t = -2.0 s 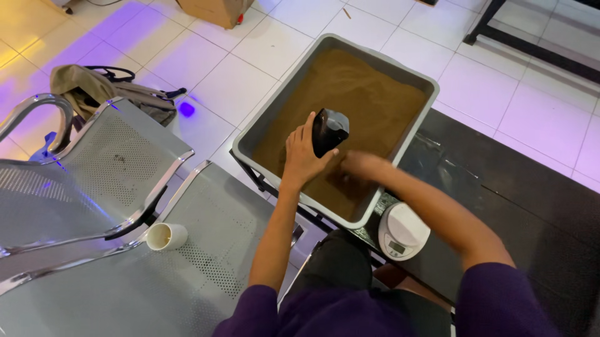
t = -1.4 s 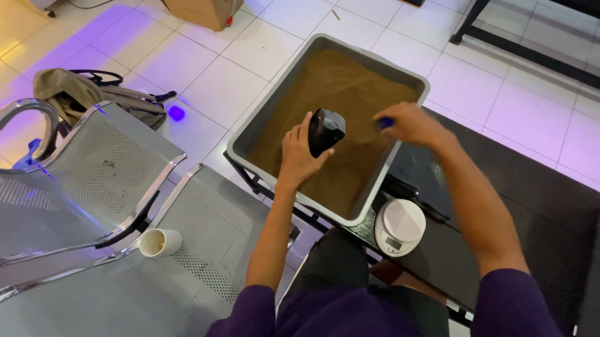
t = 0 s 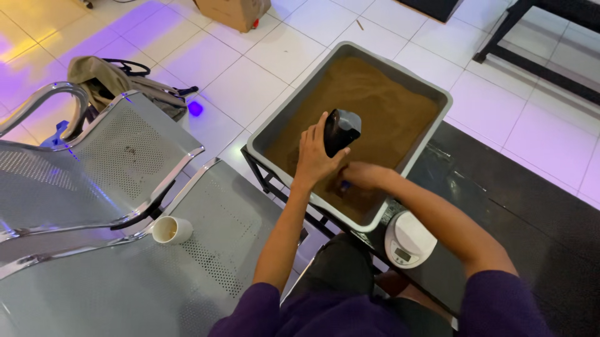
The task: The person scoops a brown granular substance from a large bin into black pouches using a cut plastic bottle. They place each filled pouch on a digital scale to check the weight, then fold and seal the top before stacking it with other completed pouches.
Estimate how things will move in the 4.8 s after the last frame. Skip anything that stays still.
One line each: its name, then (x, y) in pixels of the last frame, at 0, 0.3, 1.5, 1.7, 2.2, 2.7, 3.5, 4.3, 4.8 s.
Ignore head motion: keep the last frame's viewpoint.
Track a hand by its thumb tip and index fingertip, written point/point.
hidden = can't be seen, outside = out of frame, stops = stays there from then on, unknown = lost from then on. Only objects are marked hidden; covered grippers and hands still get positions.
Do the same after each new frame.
cut plastic bottle scoop with blue cap: (339, 189) (361, 163) (375, 119) (340, 176) (375, 139) (366, 110) hidden (389, 106) (355, 117)
right hand: (342, 189)/(343, 185) (369, 172)/(370, 159) (396, 116)/(389, 111) (345, 182)/(345, 181) (387, 145)/(382, 129) (388, 112)/(382, 98) (340, 177)/(341, 172) (405, 113)/(400, 96) (381, 110)/(368, 109)

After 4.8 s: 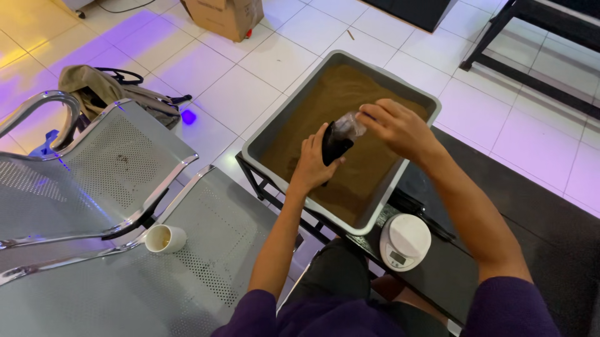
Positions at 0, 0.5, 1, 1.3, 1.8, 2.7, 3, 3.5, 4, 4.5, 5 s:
cut plastic bottle scoop with blue cap: (349, 125) (354, 159) (347, 177) (385, 131) (359, 121) (336, 182) stops
black stand-up pouch: (337, 143) (336, 137) (332, 137) (337, 139) (341, 141) (332, 141) (355, 141) (484, 220) (485, 268) (465, 238) (422, 226)
left hand: (345, 161)/(326, 123) (344, 155)/(322, 119) (343, 153)/(318, 118) (345, 156)/(324, 120) (347, 161)/(331, 124) (343, 152)/(323, 118) (348, 155)/(340, 124) (471, 210)/(481, 207) (471, 252)/(485, 245) (441, 230)/(452, 226) (383, 225)/(392, 209)
right hand: (374, 118)/(362, 117) (372, 147)/(368, 147) (360, 181)/(356, 170) (397, 139)/(394, 122) (378, 121)/(374, 114) (339, 160)/(341, 155) (369, 150)/(372, 148) (508, 234)/(505, 234) (503, 281)/(509, 276) (478, 253)/(483, 252) (442, 253)/(449, 243)

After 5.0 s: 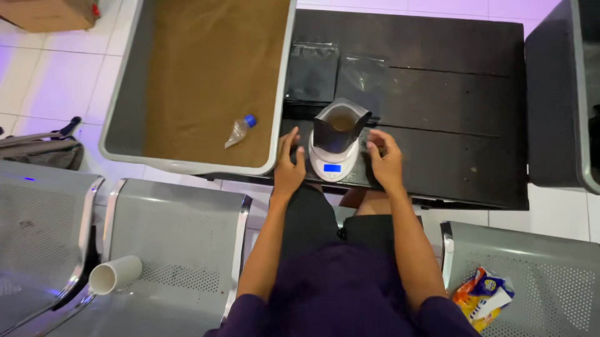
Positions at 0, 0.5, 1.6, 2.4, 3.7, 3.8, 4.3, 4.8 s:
black stand-up pouch: (338, 128) (338, 128) (318, 112) (285, 106) (336, 121) stops
left hand: (299, 149)/(296, 128) (297, 151)/(300, 138) (305, 131)/(310, 128) (290, 130)/(291, 127) (288, 137)/(294, 124) (290, 136)/(294, 124) (296, 137)/(298, 125) (311, 135)/(312, 131)
right hand: (369, 144)/(371, 131) (374, 147)/(372, 141) (337, 148)/(351, 120) (308, 134)/(324, 90) (373, 139)/(371, 133) (371, 141)/(369, 135) (371, 142)/(369, 136) (351, 134)/(353, 128)

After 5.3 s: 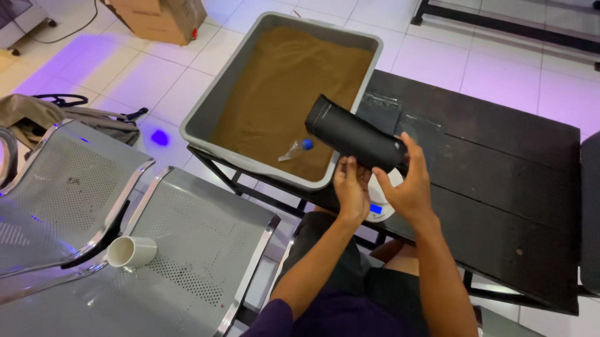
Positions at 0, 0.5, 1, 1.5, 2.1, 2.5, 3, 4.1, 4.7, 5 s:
black stand-up pouch: (356, 137) (355, 134) (373, 149) (396, 171) (396, 171) (396, 171) (403, 173) (459, 205) (457, 209) (456, 210)
left hand: (351, 158)/(353, 158) (352, 157)/(352, 155) (352, 164)/(350, 160) (345, 169)/(350, 162) (352, 172)/(356, 167) (355, 174)/(358, 167) (383, 171)/(380, 165) (451, 202)/(455, 193) (463, 205)/(463, 201) (466, 207)/(464, 206)
right hand: (373, 168)/(405, 133) (376, 165)/(409, 128) (398, 174)/(399, 168) (424, 198)/(425, 189) (417, 198)/(414, 195) (417, 198)/(415, 192) (421, 176)/(420, 173) (456, 204)/(465, 201) (463, 204)/(470, 204) (463, 204)/(468, 204)

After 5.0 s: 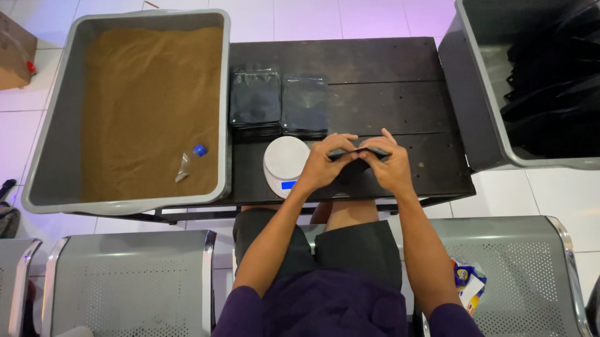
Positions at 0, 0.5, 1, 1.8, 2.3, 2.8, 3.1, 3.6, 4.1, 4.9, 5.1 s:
black stand-up pouch: (354, 159) (352, 162) (354, 163) (359, 163) (383, 134) (580, 87) (599, 121) hidden hidden hidden hidden
black stand-up pouch: (305, 104) (305, 104) (305, 104) (305, 104) (305, 104) (305, 104) (305, 104) (305, 104) (305, 104) (298, 98) (324, 92)
left hand: (359, 155)/(356, 155) (350, 154)/(354, 148) (350, 155)/(355, 147) (355, 151)/(358, 145) (369, 134)/(378, 120) (563, 95)/(595, 70) (594, 118)/outside (549, 130)/(565, 103) (299, 143)/(298, 131) (270, 156)/(273, 144) (269, 155)/(267, 140)
right hand: (358, 152)/(361, 150) (356, 154)/(360, 151) (363, 152)/(365, 148) (371, 155)/(376, 135) (371, 153)/(405, 123) (520, 107)/outside (546, 142)/outside (538, 136)/(566, 102) (307, 127)/(306, 106) (299, 108)/(302, 108) (355, 94)/(348, 100)

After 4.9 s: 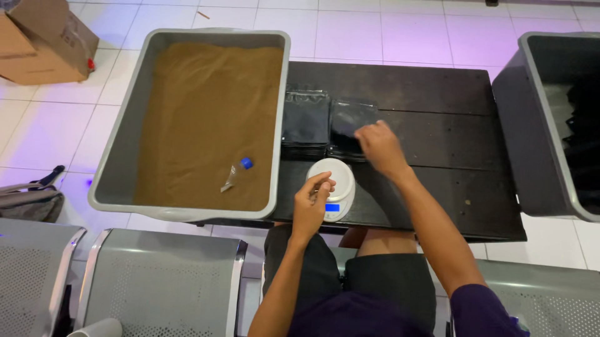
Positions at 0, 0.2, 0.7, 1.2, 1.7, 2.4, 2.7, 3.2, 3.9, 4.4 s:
black stand-up pouch: (352, 125) (387, 126) (382, 179) (367, 183) (363, 190) (360, 184) (353, 191) (379, 199) (388, 209) (370, 189)
left hand: (328, 184)/(330, 173) (327, 184)/(325, 168) (336, 186)/(339, 188) (389, 219)/(384, 195) (392, 219)/(390, 199) (370, 216)/(377, 188) (399, 231)/(413, 213) (336, 190)/(328, 184) (333, 193)/(340, 198) (312, 176)/(320, 181)
right hand: (354, 136)/(357, 136) (424, 133)/(414, 138) (441, 165)/(437, 161) (382, 225)/(389, 196) (393, 221)/(392, 198) (402, 209)/(395, 216) (391, 209)/(391, 209) (398, 216)/(398, 220) (410, 220)/(415, 215) (427, 208)/(422, 210)

